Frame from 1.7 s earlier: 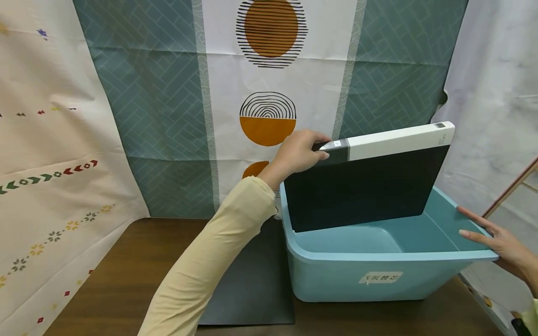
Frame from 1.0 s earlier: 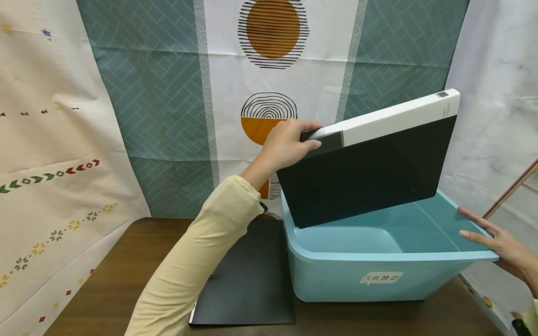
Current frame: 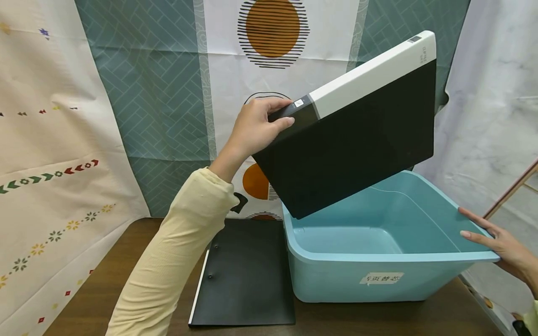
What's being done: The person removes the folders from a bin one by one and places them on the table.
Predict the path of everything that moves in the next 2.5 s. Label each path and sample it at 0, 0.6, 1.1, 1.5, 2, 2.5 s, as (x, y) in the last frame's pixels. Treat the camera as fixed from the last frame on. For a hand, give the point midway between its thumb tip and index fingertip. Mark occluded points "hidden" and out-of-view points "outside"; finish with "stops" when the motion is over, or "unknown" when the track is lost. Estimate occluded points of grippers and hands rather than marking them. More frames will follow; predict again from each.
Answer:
black folder with white spine label: (352, 133) (338, 117) (324, 107) (311, 101) (293, 98) (274, 100)
left hand: (291, 111) (272, 103) (255, 103) (242, 100) (222, 102) (205, 101)

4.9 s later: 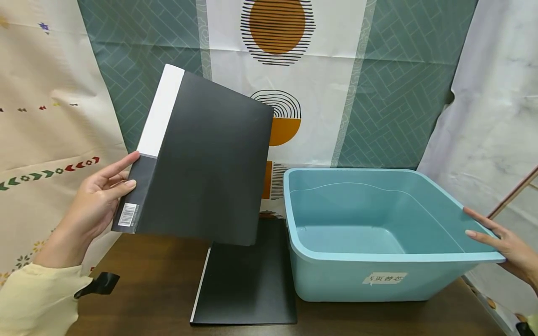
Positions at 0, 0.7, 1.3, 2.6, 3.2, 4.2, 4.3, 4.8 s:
black folder with white spine label: (199, 162) (177, 182) (162, 201) (144, 229) (141, 239) (140, 251) stops
left hand: (134, 167) (114, 189) (101, 207) (83, 231) (81, 239) (90, 247) stops

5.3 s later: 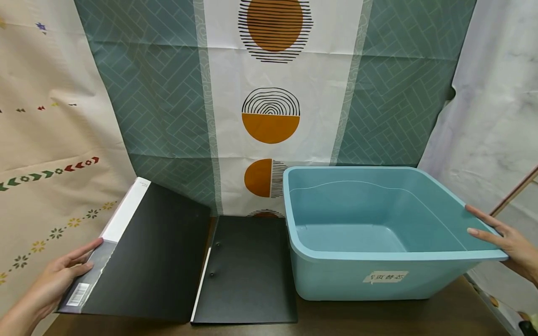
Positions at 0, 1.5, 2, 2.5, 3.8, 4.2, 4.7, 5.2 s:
black folder with white spine label: (144, 253) (152, 257) (152, 258) hidden (152, 262) stops

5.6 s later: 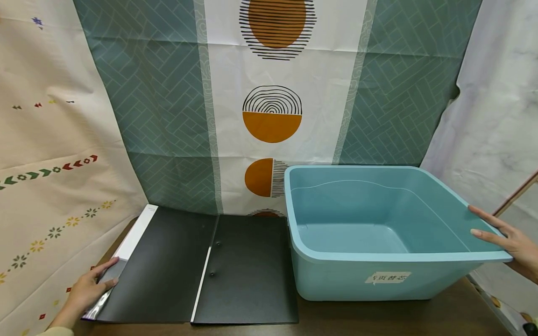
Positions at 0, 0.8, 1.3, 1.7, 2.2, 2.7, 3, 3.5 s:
right hand: (470, 215) (472, 218) (472, 218) (473, 219) (473, 219) (474, 219) (477, 219) (485, 221)

